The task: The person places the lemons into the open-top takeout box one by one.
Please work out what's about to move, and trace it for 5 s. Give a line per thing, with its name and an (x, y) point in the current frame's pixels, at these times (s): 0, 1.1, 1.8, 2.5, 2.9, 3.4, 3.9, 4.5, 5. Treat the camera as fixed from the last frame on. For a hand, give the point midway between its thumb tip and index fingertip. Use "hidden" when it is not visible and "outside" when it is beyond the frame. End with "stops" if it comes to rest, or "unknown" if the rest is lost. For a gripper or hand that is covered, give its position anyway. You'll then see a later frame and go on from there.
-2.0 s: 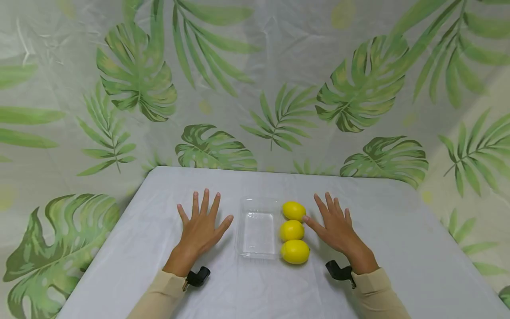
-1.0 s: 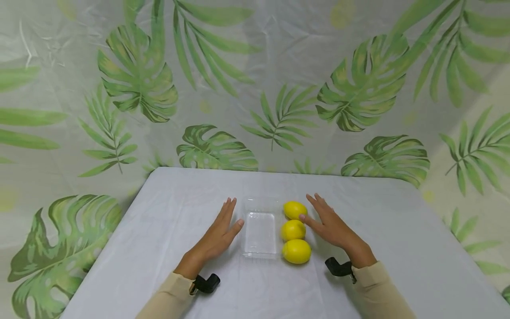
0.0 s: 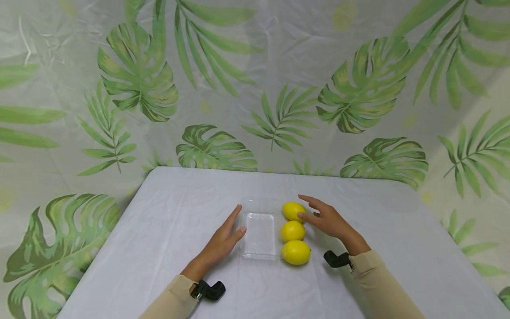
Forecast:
yellow lemon: (294, 212) (294, 210) (295, 208) (288, 204) (279, 212) (267, 223) (261, 233) (260, 239) (259, 242)
right hand: (301, 204) (293, 207) (295, 203) (288, 201) (278, 210) (267, 222) (261, 231) (260, 238) (258, 241)

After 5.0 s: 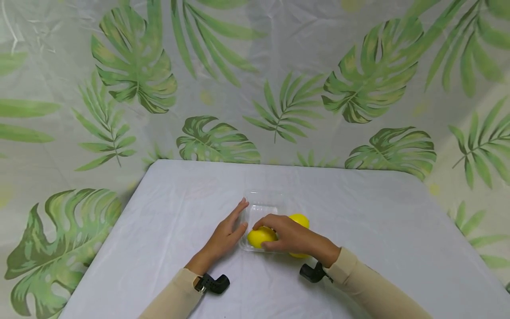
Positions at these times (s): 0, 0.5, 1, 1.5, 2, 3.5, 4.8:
right hand: (261, 236) (261, 235) (263, 231) (269, 228) (275, 226) (297, 218) (294, 220)

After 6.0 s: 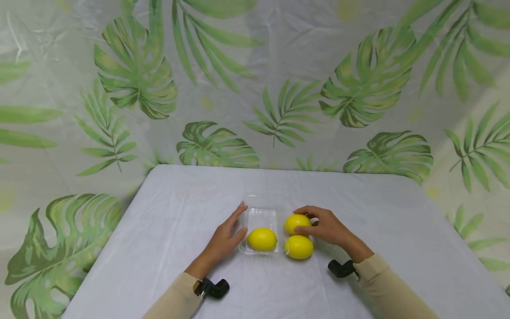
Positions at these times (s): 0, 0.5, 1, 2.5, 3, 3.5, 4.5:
yellow lemon: (297, 225) (298, 221) (302, 215) (279, 209) (268, 212) (264, 217) (262, 221)
right hand: (297, 220) (299, 216) (303, 211) (281, 207) (272, 210) (266, 215) (266, 218)

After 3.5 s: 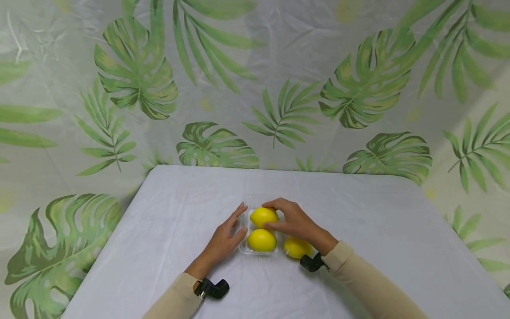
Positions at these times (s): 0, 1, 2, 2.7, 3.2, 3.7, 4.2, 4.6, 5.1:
right hand: (266, 215) (266, 218) (281, 218) (294, 223) (298, 227) (299, 236) (298, 242) (298, 244) (303, 239)

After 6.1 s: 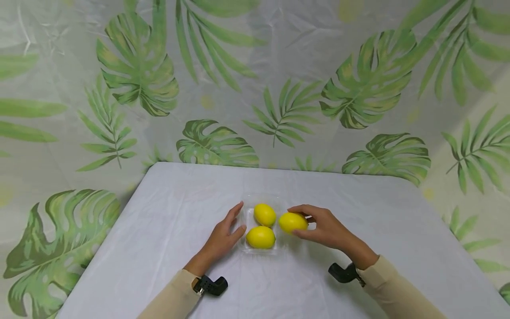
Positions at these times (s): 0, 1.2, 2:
yellow lemon: (293, 223) (262, 214) (257, 215)
right hand: (293, 221) (261, 213) (256, 213)

